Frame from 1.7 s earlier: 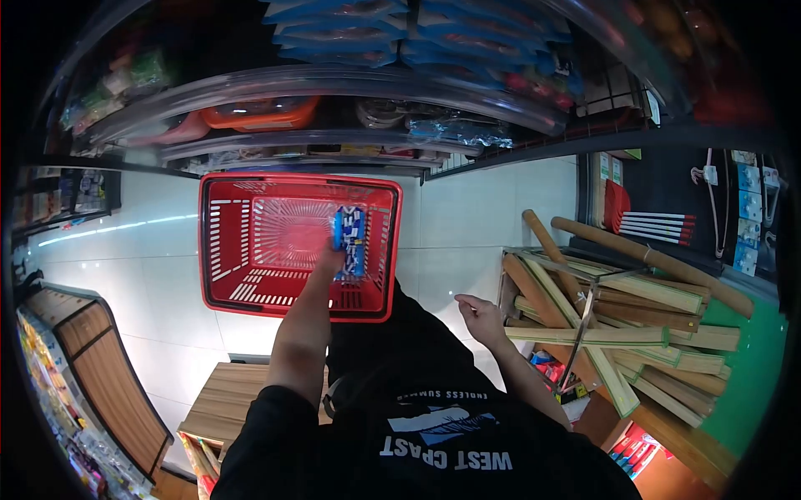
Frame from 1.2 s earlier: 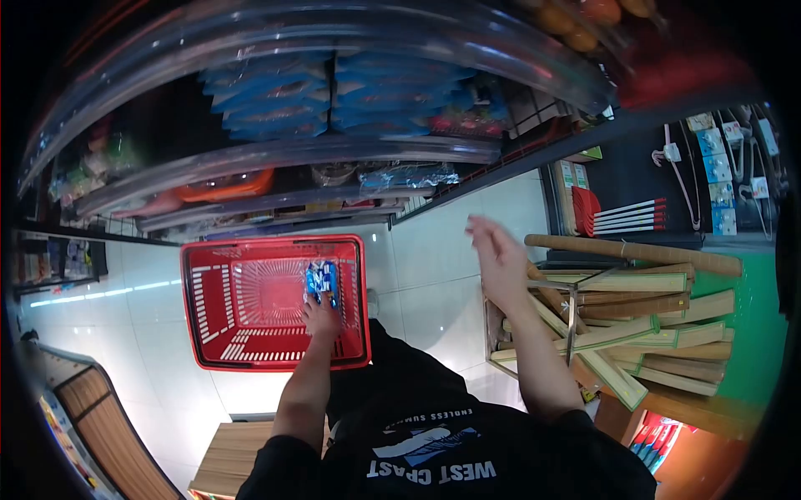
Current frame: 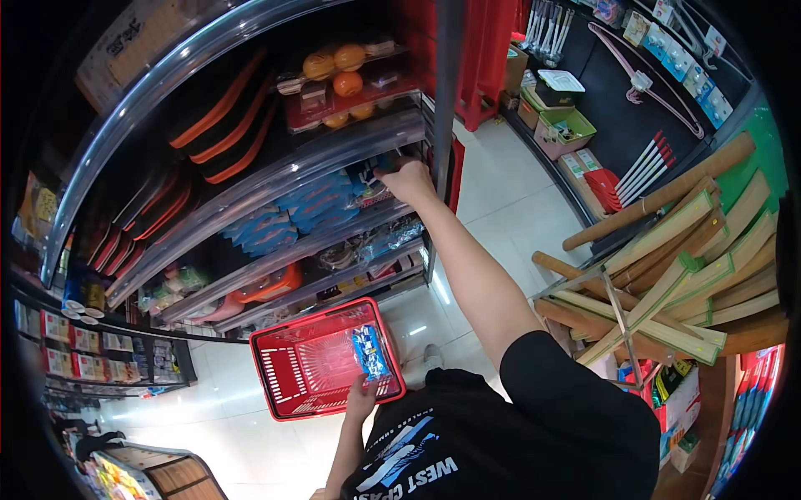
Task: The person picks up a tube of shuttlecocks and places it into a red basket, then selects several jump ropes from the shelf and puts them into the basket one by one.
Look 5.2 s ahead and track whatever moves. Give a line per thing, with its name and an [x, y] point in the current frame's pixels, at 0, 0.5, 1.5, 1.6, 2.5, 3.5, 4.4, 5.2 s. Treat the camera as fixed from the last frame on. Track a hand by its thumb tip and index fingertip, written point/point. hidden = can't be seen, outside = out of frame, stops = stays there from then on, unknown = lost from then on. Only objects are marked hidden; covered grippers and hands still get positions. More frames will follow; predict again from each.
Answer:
blue beaded jump rope pack: [376, 175] [394, 247] [358, 359] [361, 357] [367, 348] [367, 351] hidden hidden
green beaded jump rope pack: hidden [379, 189] [379, 189] [379, 189] [379, 189] [395, 214] [350, 362] [368, 350]
left hand: [375, 384]/[367, 377] [360, 371]/[363, 361] [356, 374]/[356, 367] [359, 371]/[358, 362] [375, 368]/[359, 359] [367, 371]/[358, 357] [353, 375]/[348, 363] [377, 368]/[359, 356]
right hand: [377, 170]/[393, 170] [422, 278]/[418, 277] [406, 379]/[407, 374] [414, 377]/[416, 372] [427, 248]/[427, 242] [411, 236]/[413, 242] [390, 381]/[391, 371] [437, 371]/[438, 368]

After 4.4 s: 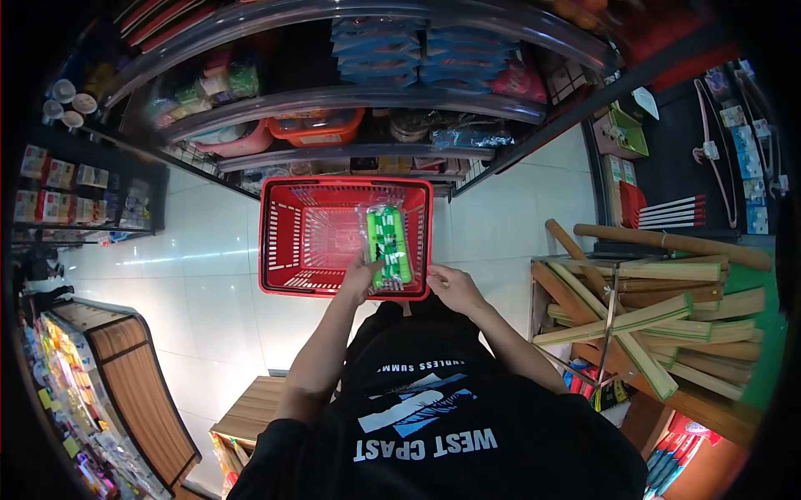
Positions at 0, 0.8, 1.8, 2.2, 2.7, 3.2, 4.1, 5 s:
pink jump rope blister pack: [518, 82] [518, 82] [518, 82] [514, 77] [510, 76] [534, 145] [372, 246] [390, 241]
left hand: [383, 259]/[378, 245] [389, 261]/[372, 242] [399, 271]/[388, 255] [389, 279]/[379, 267] [406, 277]/[399, 261] [396, 280]/[392, 269] [365, 256]/[357, 242] [386, 262]/[363, 237]
right hand: [430, 279]/[430, 268] [475, 285]/[473, 282] [517, 94]/[529, 98] [524, 82]/[535, 81] [530, 88]/[538, 96] [569, 186]/[575, 176] [435, 285]/[436, 275] [479, 285]/[478, 283]

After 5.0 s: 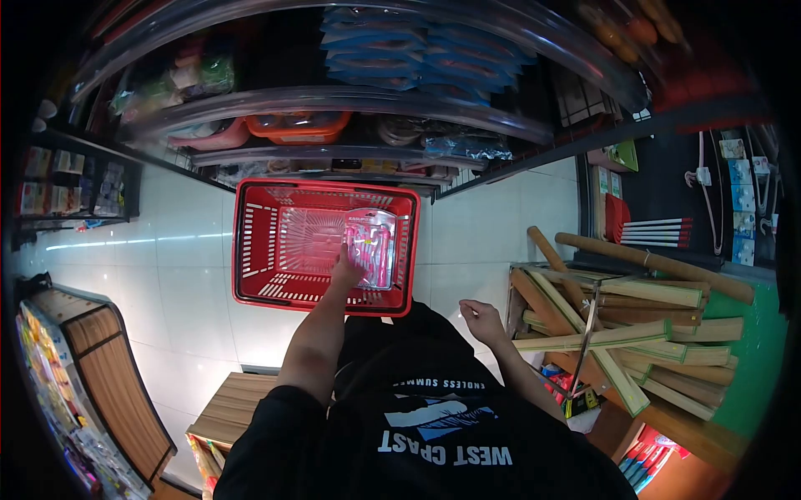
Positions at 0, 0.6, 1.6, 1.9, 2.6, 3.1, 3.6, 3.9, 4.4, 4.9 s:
blue-topped jump rope bag: hidden hidden [481, 53] [476, 55] [498, 195] [328, 250] [311, 243] [320, 241] [316, 239] [323, 249]
left hand: [365, 270]/[342, 242] [369, 274]/[335, 247] [355, 314]/[317, 286] [371, 316]/[338, 289] [373, 263]/[394, 248] [324, 276]/[323, 260] [309, 261]/[304, 244] [320, 259]/[317, 245] [324, 258]/[307, 237] [333, 290]/[315, 267]
right hand: [463, 306]/[461, 302] [457, 311]/[457, 308] [522, 49]/[515, 54] [511, 49]/[505, 55] [523, 267]/[515, 258] [387, 293]/[385, 283] [385, 291]/[386, 287] [400, 297]/[400, 293] [463, 199]/[460, 196] [487, 43]/[504, 32]

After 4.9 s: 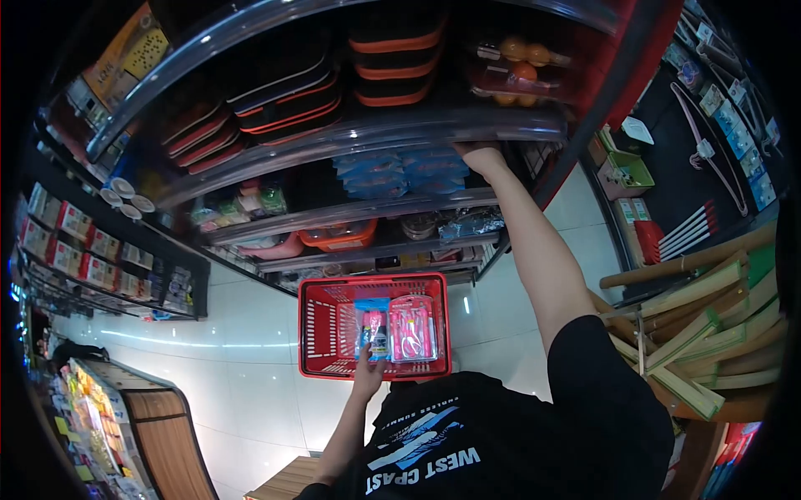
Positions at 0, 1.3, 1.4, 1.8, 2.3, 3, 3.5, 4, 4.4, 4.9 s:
blue-topped jump rope bag: [434, 159] [370, 334] [361, 332] [367, 330] [374, 326] [368, 330] [368, 330] [368, 330] [368, 330] hidden
blue-topped jump rope bag: hidden hidden hidden hidden hidden [433, 164] [454, 173] [423, 297] [377, 333] [362, 328]
left hand: [384, 361]/[367, 344] [369, 349]/[363, 338] [361, 348]/[354, 337] [363, 343]/[361, 332] [368, 343]/[352, 328] [391, 355]/[372, 334] [402, 359]/[382, 339] [398, 328]/[406, 321] [381, 353]/[374, 341] [360, 343]/[355, 331]
right hand: [447, 140]/[460, 125] [419, 351]/[422, 341] [416, 348]/[419, 341] [431, 351]/[433, 349] [433, 359]/[434, 357] [450, 144]/[463, 138] [475, 163]/[473, 172] [450, 316]/[452, 309] [410, 353]/[418, 349] [433, 347]/[435, 341]

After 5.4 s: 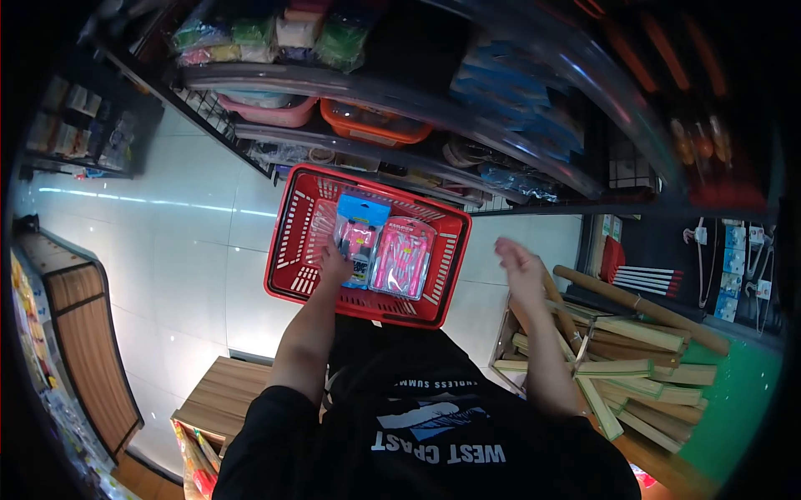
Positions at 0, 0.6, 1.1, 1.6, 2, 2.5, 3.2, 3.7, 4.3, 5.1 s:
blue-topped jump rope bag: hidden [546, 123] [561, 144] [476, 250] [387, 256] [356, 245] [353, 241] [353, 241] [353, 241] hidden
blue-topped jump rope bag: hidden hidden hidden hidden hidden hidden [555, 128] [542, 125] [511, 233] [359, 248]
left hand: [348, 260]/[328, 234] [378, 299]/[366, 273] [403, 305]/[389, 279] [450, 274]/[448, 260] [383, 278]/[379, 261] [344, 261]/[340, 246] [351, 267]/[341, 237] [369, 263]/[356, 242] [420, 283]/[414, 273] [349, 273]/[340, 251]
right hand: [504, 249]/[498, 243] [584, 112]/[596, 106] [588, 156]/[583, 152] [497, 284]/[499, 265] [430, 289]/[430, 275] [445, 291]/[443, 285] [577, 165]/[572, 160] [552, 122]/[554, 126] [523, 272]/[519, 261] [412, 294]/[414, 282]

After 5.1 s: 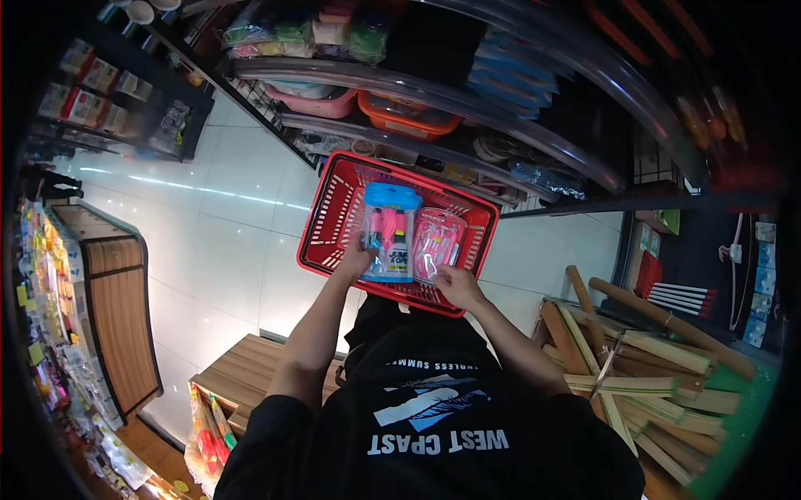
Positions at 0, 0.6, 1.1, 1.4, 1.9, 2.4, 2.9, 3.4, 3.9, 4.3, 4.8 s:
blue-topped jump rope bag: hidden hidden hidden [535, 70] [536, 84] [447, 221] [315, 216] [349, 203] [359, 212] stops
left hand: [377, 254]/[372, 234] [376, 250]/[367, 227] [377, 254]/[356, 225] [384, 272]/[366, 244] [406, 300]/[382, 275] [416, 254]/[437, 241] [319, 245]/[309, 229] [341, 229]/[334, 212] [354, 229]/[353, 220] [356, 236]/[345, 219] [359, 248]/[352, 229]
right hand: [434, 278]/[438, 268] [453, 278]/[454, 274] [552, 173]/[543, 167] [589, 81]/[577, 80] [583, 86]/[571, 86] [498, 271]/[497, 270] [423, 277]/[423, 270] [431, 285]/[434, 282] [444, 283]/[445, 280] [554, 159]/[547, 157] [551, 64]/[562, 66]

